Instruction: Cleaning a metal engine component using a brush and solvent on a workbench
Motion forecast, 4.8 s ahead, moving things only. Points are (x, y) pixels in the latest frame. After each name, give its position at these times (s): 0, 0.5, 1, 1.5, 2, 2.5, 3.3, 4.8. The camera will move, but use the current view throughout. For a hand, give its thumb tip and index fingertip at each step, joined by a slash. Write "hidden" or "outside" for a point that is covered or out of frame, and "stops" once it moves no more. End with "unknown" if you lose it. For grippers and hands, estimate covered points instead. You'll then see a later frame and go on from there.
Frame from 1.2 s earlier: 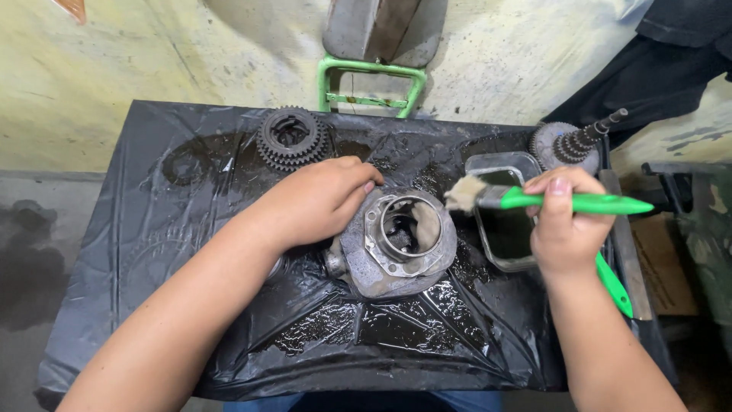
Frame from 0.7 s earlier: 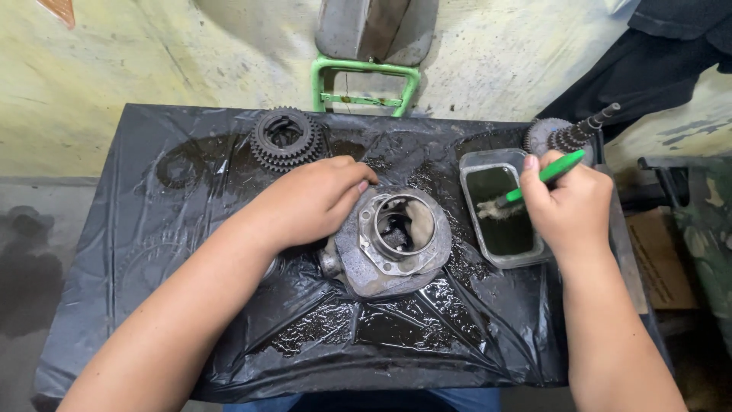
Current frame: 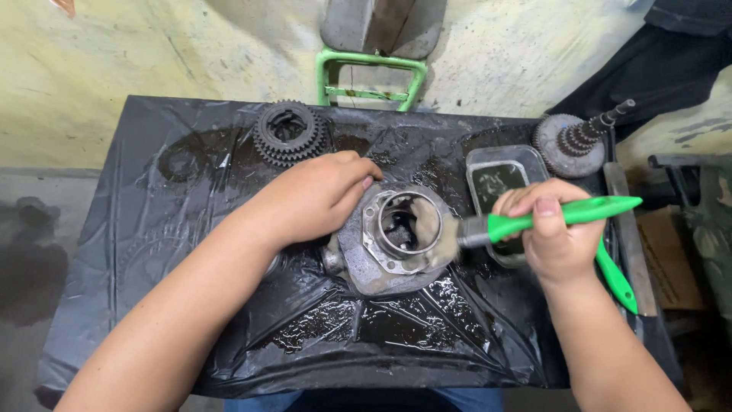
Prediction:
green-handled paintbrush with pale bristles: (532, 222) (533, 238) (529, 231) (535, 215) (529, 220) (532, 213) (536, 238) (494, 287)
right hand: (536, 200)/(518, 214) (537, 216)/(512, 236) (522, 210)/(505, 230) (540, 193)/(519, 211) (530, 202)/(509, 215) (535, 193)/(518, 208) (533, 212)/(513, 230) (482, 275)/(469, 278)

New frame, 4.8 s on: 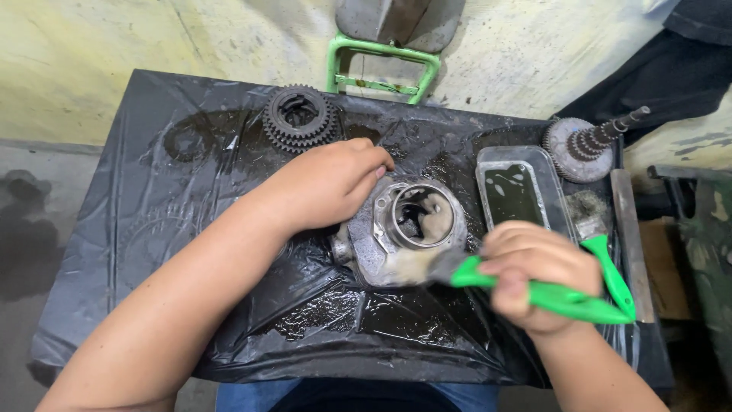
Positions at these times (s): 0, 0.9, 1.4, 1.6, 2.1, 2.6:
green-handled paintbrush with pale bristles: (509, 284) (519, 278) (536, 275) (491, 307) (470, 305) (398, 264)
left hand: (379, 176)/(388, 172) (380, 176)/(391, 172) (379, 178)/(391, 172) (381, 176)/(391, 171) (376, 173)/(387, 169) (337, 136)/(367, 122)
right hand: (500, 271)/(482, 274) (519, 255)/(498, 265) (533, 246)/(515, 266) (474, 327)/(457, 294) (454, 320)/(441, 293) (371, 257)/(392, 257)

